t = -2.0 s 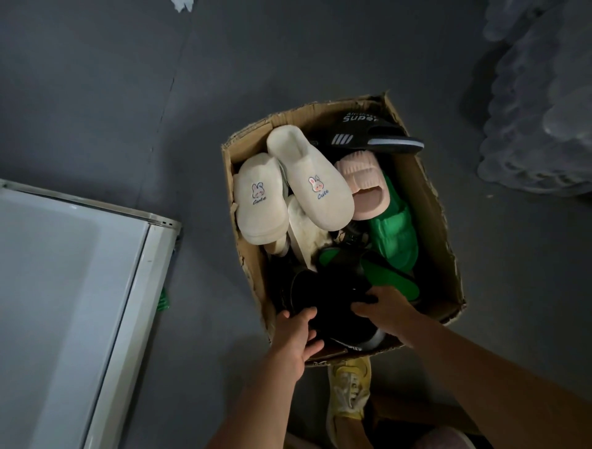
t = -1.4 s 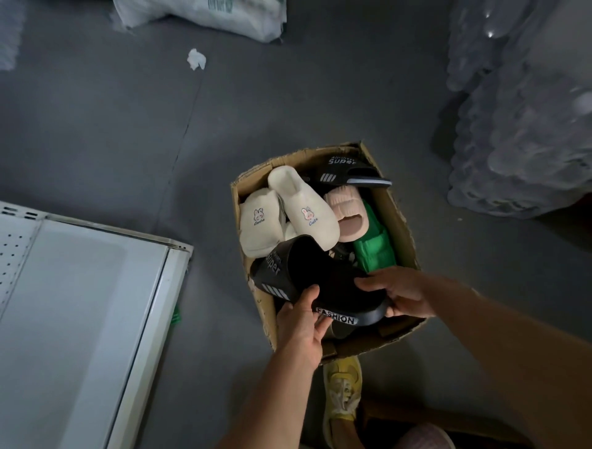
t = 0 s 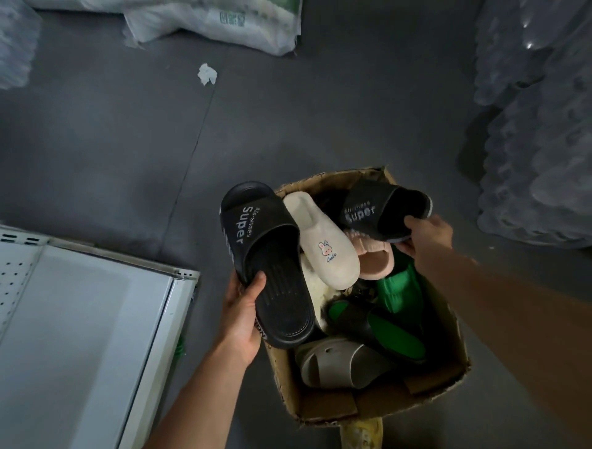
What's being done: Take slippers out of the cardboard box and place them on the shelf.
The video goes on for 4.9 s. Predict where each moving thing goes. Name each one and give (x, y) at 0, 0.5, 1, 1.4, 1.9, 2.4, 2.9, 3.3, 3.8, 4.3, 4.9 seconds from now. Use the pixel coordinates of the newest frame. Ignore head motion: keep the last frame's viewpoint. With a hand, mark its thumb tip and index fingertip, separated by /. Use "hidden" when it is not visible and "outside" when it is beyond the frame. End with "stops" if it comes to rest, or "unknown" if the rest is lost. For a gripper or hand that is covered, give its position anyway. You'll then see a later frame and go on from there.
black slide with 'Super' lettering: (267, 264) (187, 320) outside outside hidden hidden hidden hidden hidden hidden hidden
black slide with 'Super' lettering: (379, 211) (343, 319) hidden hidden hidden hidden hidden hidden hidden hidden hidden
left hand: (266, 276)/(257, 259) (179, 346)/(175, 318) outside unknown
right hand: (408, 221)/(411, 218) (428, 274)/(422, 258) outside outside unknown

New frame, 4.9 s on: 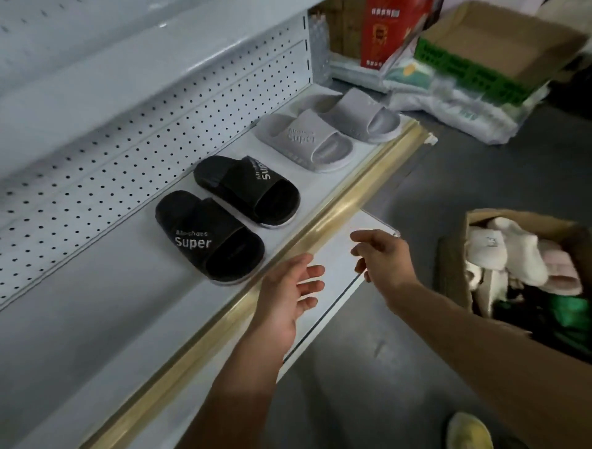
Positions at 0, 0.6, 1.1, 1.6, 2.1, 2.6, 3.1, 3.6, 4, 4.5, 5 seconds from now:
black slide with green insole: hidden (529, 332) (529, 332) (529, 332) (534, 337) (536, 330) (553, 283) (504, 240) (495, 233) (486, 221) (484, 217)
white plush bunny slipper: (519, 250) (519, 250) (519, 250) (519, 250) (519, 250) (519, 250) (519, 250) (519, 250) (519, 250) (543, 251) (578, 296)
left hand: (310, 257)/(315, 257) (519, 262)/(517, 266) (558, 269)/(556, 275) (531, 273)/(532, 278) (514, 298)/(518, 302) (520, 288)/(508, 293) (563, 274)/(558, 269) (522, 246)/(519, 241) (510, 236)/(509, 231) (501, 223)/(502, 217) (507, 219)/(498, 216)
right hand: (367, 246)/(352, 236) (571, 294)/(560, 289) outside outside (556, 333)/(559, 329) (580, 331)/(577, 327) outside outside/(589, 328) (553, 287)/(551, 288) (553, 281)/(552, 283) outside

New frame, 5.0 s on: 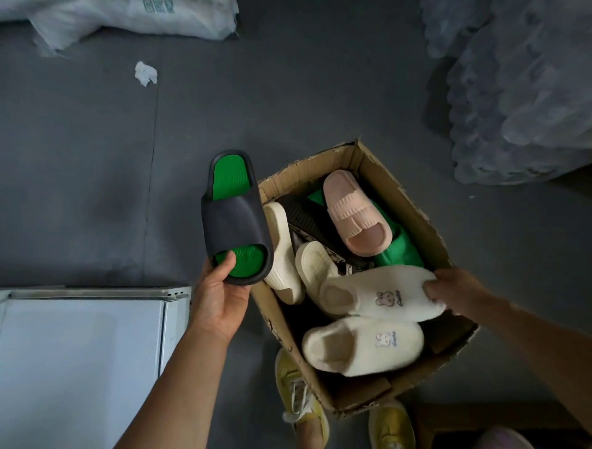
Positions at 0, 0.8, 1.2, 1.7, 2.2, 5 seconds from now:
black slide with green insole: (236, 217) (196, 229) (188, 243) (196, 243) (219, 254) (222, 337)
white plush bunny slipper: (381, 293) (376, 277) stops
cream rubber slide: (282, 253) (277, 252) (301, 249) (350, 217) (263, 276) (263, 276)
left hand: (238, 253)/(234, 234) (198, 262)/(194, 245) (189, 276)/(184, 257) (197, 278)/(193, 261) (223, 292)/(217, 271) (230, 371)/(224, 355)
right hand: (431, 290)/(433, 296) (296, 268)/(276, 245) (280, 268)/(284, 259) (330, 222)/(343, 219) (344, 264)/(340, 252) (299, 316)/(300, 312)

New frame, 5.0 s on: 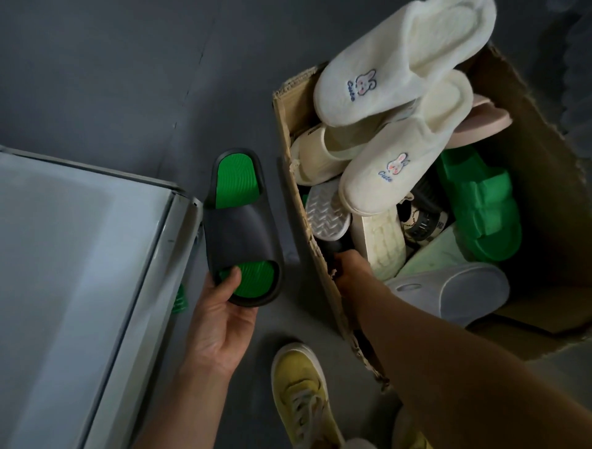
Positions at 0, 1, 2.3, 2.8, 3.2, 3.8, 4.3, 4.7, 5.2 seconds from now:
black slide with green insole: (242, 227) (123, 89) hidden hidden hidden hidden hidden hidden hidden
left hand: (242, 274)/(240, 249) (178, 361)/(169, 221) unknown
right hand: (335, 258)/(334, 258) (590, 261)/outside unknown

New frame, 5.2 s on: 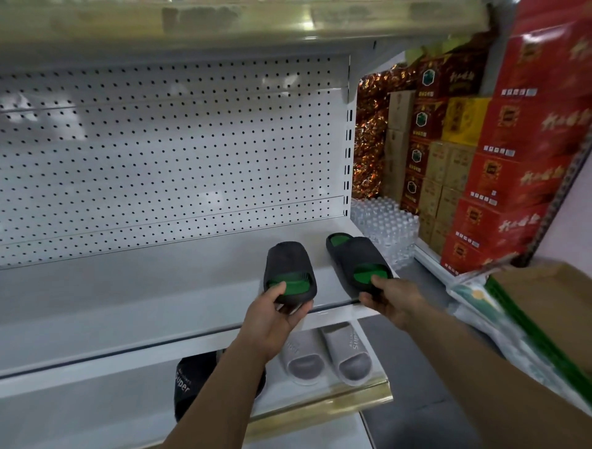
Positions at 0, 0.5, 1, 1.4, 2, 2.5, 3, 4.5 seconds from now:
black slide with green insole: (290, 275) (310, 268) (306, 269) (306, 269) hidden hidden hidden hidden
left hand: (289, 286)/(295, 284) (314, 291)/(312, 285) (299, 290)/(291, 284) (330, 325)/(337, 316) outside outside outside outside
right hand: (370, 281)/(371, 284) (371, 292)/(376, 286) (377, 301)/(392, 278) (385, 338)/(381, 326) outside outside outside outside

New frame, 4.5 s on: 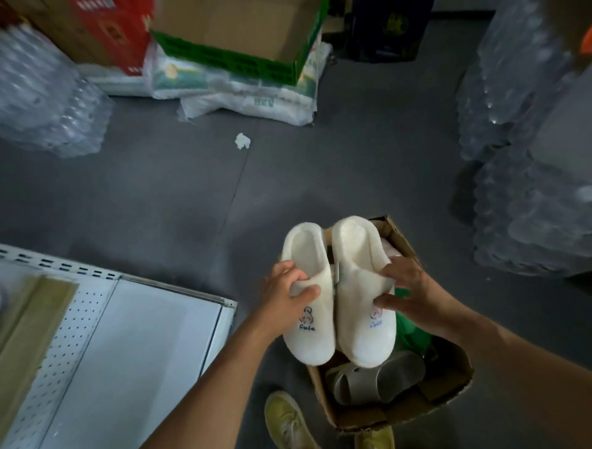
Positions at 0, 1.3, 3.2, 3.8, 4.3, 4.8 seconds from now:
white plush bunny slipper: (364, 291) outside (169, 330) stops
white plush bunny slipper: (308, 293) outside (157, 370) stops
left hand: (322, 289)/(312, 290) outside (159, 383)/(158, 381) (169, 395)/(174, 390) (247, 383)/(253, 370) (312, 331)/(317, 327)
right hand: (373, 302)/(371, 277) outside (189, 325)/(187, 330) (210, 342)/(208, 341) (303, 371)/(295, 368) (376, 314)/(382, 294)

